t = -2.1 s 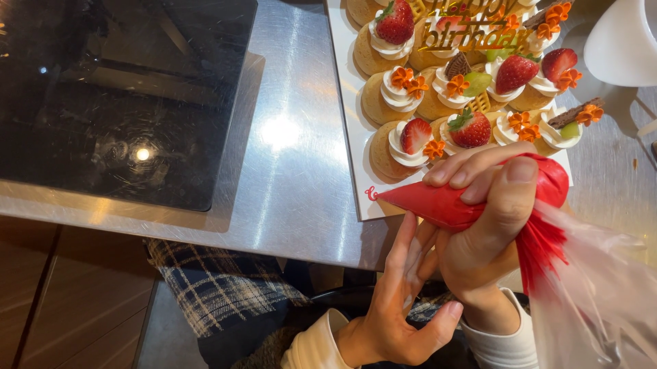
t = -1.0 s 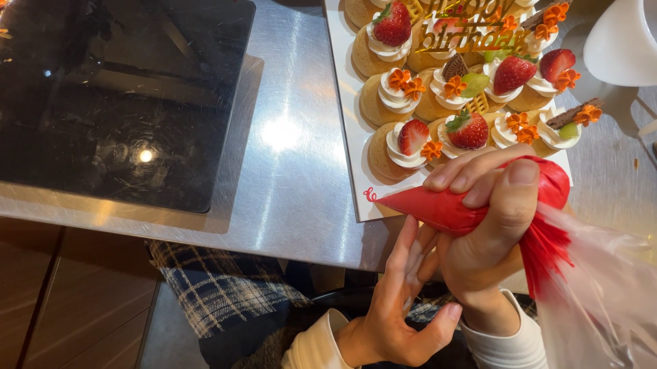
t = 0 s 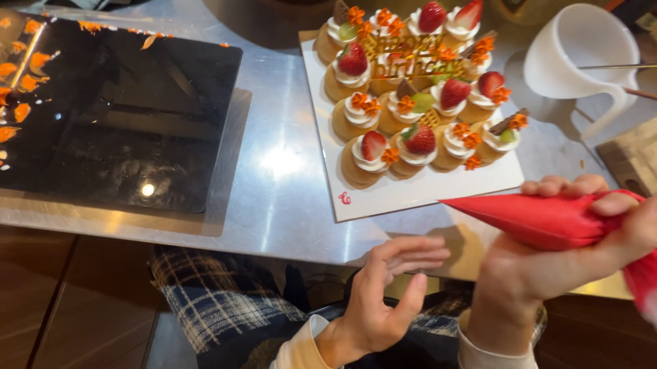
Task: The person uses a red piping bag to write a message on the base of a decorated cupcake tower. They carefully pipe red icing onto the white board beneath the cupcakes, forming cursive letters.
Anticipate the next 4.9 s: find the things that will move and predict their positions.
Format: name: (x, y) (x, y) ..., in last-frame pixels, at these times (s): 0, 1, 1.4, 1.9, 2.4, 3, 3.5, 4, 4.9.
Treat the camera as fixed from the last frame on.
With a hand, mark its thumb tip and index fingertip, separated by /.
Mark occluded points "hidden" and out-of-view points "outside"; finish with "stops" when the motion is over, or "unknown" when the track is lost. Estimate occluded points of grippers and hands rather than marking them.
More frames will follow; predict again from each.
red icing piping bag: (580, 220) (563, 263) (554, 172) (441, 184) (430, 181) stops
left hand: (424, 278)/(422, 244) (435, 297)/(437, 297) (403, 288)/(407, 260) (408, 290)/(386, 205) (411, 285)/(383, 206) stops
right hand: (652, 211)/(591, 209) (563, 201)/(544, 228) (576, 136)/(534, 160) (453, 151)/(431, 180) (446, 149)/(425, 179) (441, 148)/(423, 177) stops

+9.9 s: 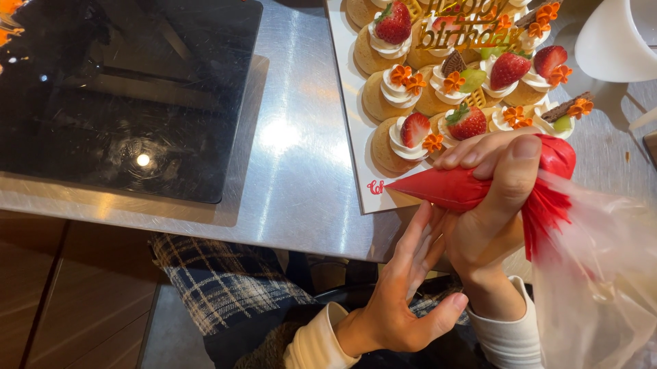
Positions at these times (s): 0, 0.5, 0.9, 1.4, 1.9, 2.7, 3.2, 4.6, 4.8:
right hand: (529, 146)/(483, 175) (532, 146)/(486, 176) (531, 147)/(485, 178) (531, 150)/(486, 180) (533, 149)/(488, 179) (537, 147)/(489, 176) (538, 148)/(490, 176) (540, 148)/(494, 180) (543, 147)/(495, 179)

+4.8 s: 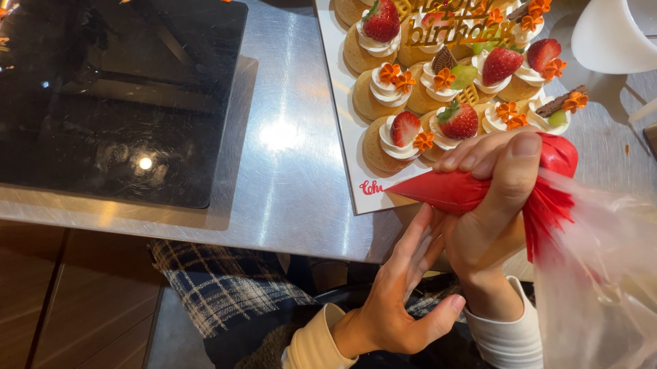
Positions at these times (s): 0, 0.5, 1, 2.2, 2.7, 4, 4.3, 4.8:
right hand: (531, 143)/(484, 176) (532, 142)/(485, 174) (533, 143)/(485, 173) (535, 142)/(489, 176) stops

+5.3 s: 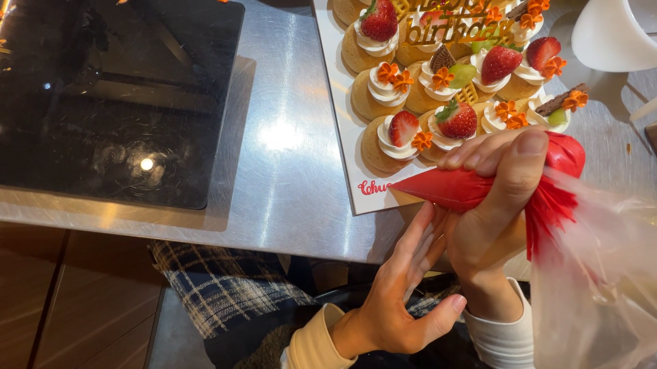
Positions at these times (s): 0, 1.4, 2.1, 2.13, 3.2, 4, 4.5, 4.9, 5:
red icing piping bag: (503, 183) (509, 184) (513, 184) (512, 184) (495, 184) (594, 237) outside outside outside
left hand: (458, 296)/(429, 204) (460, 298)/(432, 207) (459, 297)/(432, 203) (459, 298)/(430, 204) (456, 297)/(423, 202) (460, 310)/(451, 301) outside outside outside
right hand: (538, 141)/(488, 174) (544, 140)/(494, 176) (556, 144)/(501, 170) (554, 145)/(499, 170) (530, 143)/(482, 171) outside/(580, 220) outside outside outside

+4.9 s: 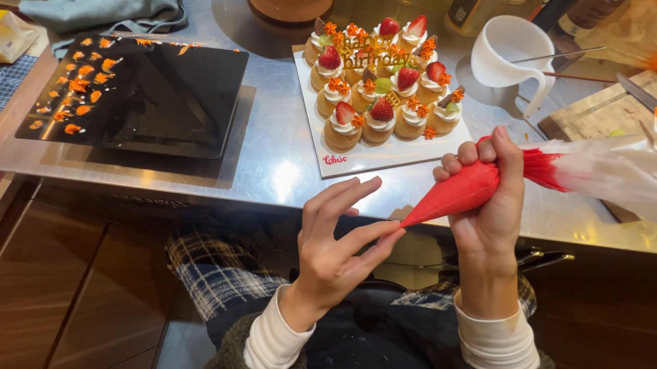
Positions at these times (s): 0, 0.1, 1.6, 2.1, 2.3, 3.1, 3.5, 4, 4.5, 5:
red icing piping bag: (496, 177) (489, 169) (397, 120) stops
left hand: (399, 224)/(398, 221) (392, 218)/(390, 216) (383, 195)/(362, 146) stops
right hand: (502, 130)/(488, 161) (496, 123)/(484, 154) (405, 86)/(396, 118) stops

